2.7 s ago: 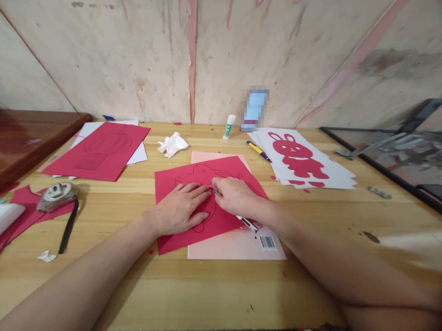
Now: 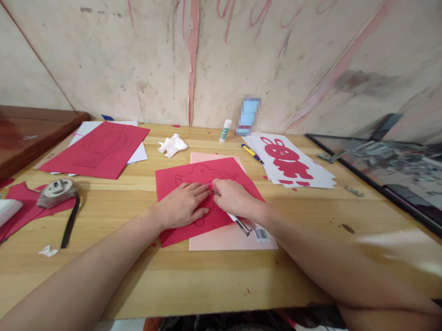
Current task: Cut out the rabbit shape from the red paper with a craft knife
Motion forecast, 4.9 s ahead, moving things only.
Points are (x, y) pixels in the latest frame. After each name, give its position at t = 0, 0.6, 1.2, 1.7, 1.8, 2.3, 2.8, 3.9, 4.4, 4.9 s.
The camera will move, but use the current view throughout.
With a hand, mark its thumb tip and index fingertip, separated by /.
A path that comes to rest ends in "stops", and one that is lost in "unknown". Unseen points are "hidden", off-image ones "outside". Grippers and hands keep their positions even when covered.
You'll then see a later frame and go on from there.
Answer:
red paper with rabbit outline: (207, 197) (205, 198) (205, 197) (205, 197) (205, 197) (205, 197) (205, 197) (208, 196) (206, 206) (206, 197)
silver craft knife: (231, 214) (231, 213) (232, 213) (232, 213) (233, 213) (233, 215) (235, 216) (264, 184) (264, 182) (267, 179)
right hand: (218, 194)/(213, 194) (218, 195)/(213, 194) (219, 196)/(213, 195) (219, 196)/(213, 195) (219, 197)/(213, 195) (219, 196)/(214, 195) (219, 198)/(217, 198) (255, 194)/(253, 185) (252, 191)/(253, 184) (251, 181)/(257, 181)

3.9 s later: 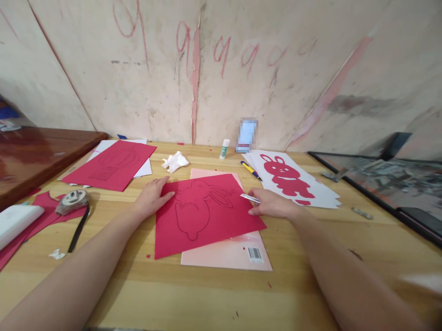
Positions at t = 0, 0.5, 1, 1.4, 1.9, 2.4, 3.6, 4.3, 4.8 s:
red paper with rabbit outline: (204, 211) (203, 221) (203, 212) (205, 208) (212, 214) (216, 211) (208, 214) stops
silver craft knife: (260, 201) (261, 200) (263, 197) (271, 195) (271, 194) (271, 188) (249, 175) (228, 198) (228, 198)
left hand: (173, 192)/(169, 178) (173, 193)/(171, 183) (174, 187)/(168, 189) (174, 187)/(168, 188) (182, 200)/(175, 196) (183, 207)/(176, 203) (201, 206)/(206, 196) (205, 210)/(211, 202) (204, 210)/(209, 201)
right hand: (251, 211)/(249, 202) (248, 208)/(250, 201) (248, 198)/(254, 198) (250, 190)/(257, 192) (252, 185)/(257, 185) (255, 183)/(258, 175) (237, 172)/(239, 167) (218, 191)/(211, 191) (217, 191)/(211, 192)

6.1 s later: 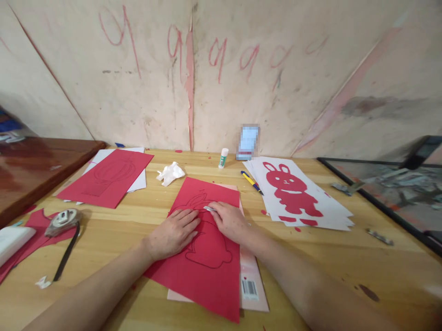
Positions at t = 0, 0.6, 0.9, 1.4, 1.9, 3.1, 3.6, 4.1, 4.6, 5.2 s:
silver craft knife: (224, 215) (226, 215) (229, 220) (228, 221) (228, 222) (224, 220) (224, 219) (224, 219) (227, 220) (233, 222)
left hand: (197, 232)/(202, 223) (196, 238)/(202, 227) (196, 244)/(202, 232) (197, 246)/(203, 234) (196, 246)/(203, 234) (196, 245)/(201, 234) (196, 245)/(201, 234) (194, 244)/(198, 233) (196, 244)/(201, 229) (197, 245)/(201, 228)
right hand: (212, 211)/(206, 209) (211, 214)/(205, 214) (214, 219)/(214, 224) (213, 221)/(212, 226) (214, 221)/(213, 227) (210, 220)/(208, 224) (211, 221)/(208, 225) (211, 218)/(209, 224) (212, 219)/(212, 226) (218, 221)/(218, 226)

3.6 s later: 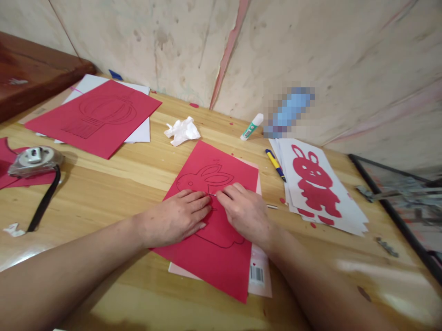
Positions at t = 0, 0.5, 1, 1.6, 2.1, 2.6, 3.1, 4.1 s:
silver craft knife: (243, 200) (244, 200) (246, 202) (252, 205) (253, 207) (252, 204) (252, 208) (254, 210)
left hand: (207, 223)/(212, 210) (205, 221)/(209, 209) (207, 222)/(212, 205) (207, 222)/(213, 204) (207, 221)/(214, 203) (215, 218)/(219, 201) (214, 214)/(219, 200) (213, 214)/(219, 200)
right hand: (226, 198)/(220, 201) (227, 196)/(222, 201) (228, 197)/(225, 204) (234, 200)/(231, 205) (236, 204)/(228, 205) (235, 200)/(227, 201) (236, 204)/(228, 204) (237, 204)/(230, 208)

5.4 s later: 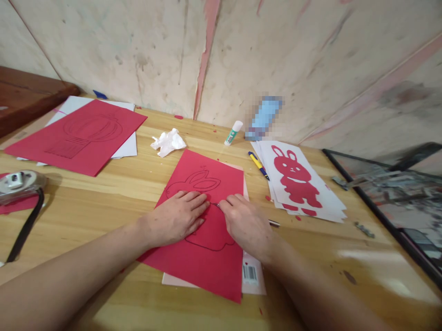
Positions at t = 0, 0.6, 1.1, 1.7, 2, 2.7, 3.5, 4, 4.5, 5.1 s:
red paper with rabbit outline: (202, 217) (201, 216) (201, 216) (202, 216) (202, 216) (201, 216) (202, 215) (201, 216) (196, 213) (196, 210)
silver craft knife: (244, 214) (246, 215) (250, 217) (249, 215) (247, 215) (249, 218) (255, 221) (253, 205) (255, 201) (243, 191)
left hand: (205, 218)/(210, 205) (205, 218)/(210, 206) (205, 218)/(210, 206) (204, 219)/(211, 206) (204, 219)/(211, 205) (204, 219)/(211, 206) (205, 218)/(211, 206) (204, 219)/(211, 205) (180, 187)/(180, 170) (173, 179)/(162, 155)
right hand: (229, 211)/(222, 214) (231, 212)/(223, 214) (234, 213)/(225, 215) (231, 209)/(227, 216) (230, 211)/(224, 215) (233, 214)/(225, 216) (235, 217)/(228, 217) (240, 200)/(238, 203) (236, 206)/(238, 192) (236, 191)/(230, 180)

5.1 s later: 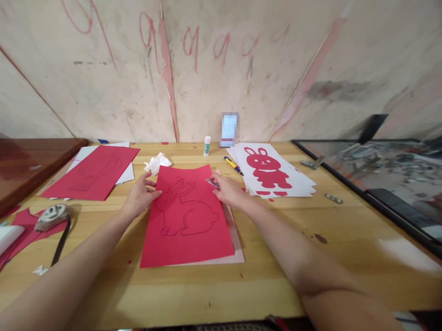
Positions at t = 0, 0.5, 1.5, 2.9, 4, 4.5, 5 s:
red paper with rabbit outline: (186, 211) (192, 207) (195, 214) stops
silver craft knife: (221, 188) (219, 180) (227, 189) (228, 190) (231, 191) (233, 192) (235, 193)
left hand: (162, 190)/(153, 175) (165, 199)/(157, 182) (201, 209)/(205, 199) stops
right hand: (215, 190)/(210, 182) (211, 179)/(205, 173) (215, 190)/(212, 195) (219, 192)/(213, 197) (221, 192)/(216, 197) stops

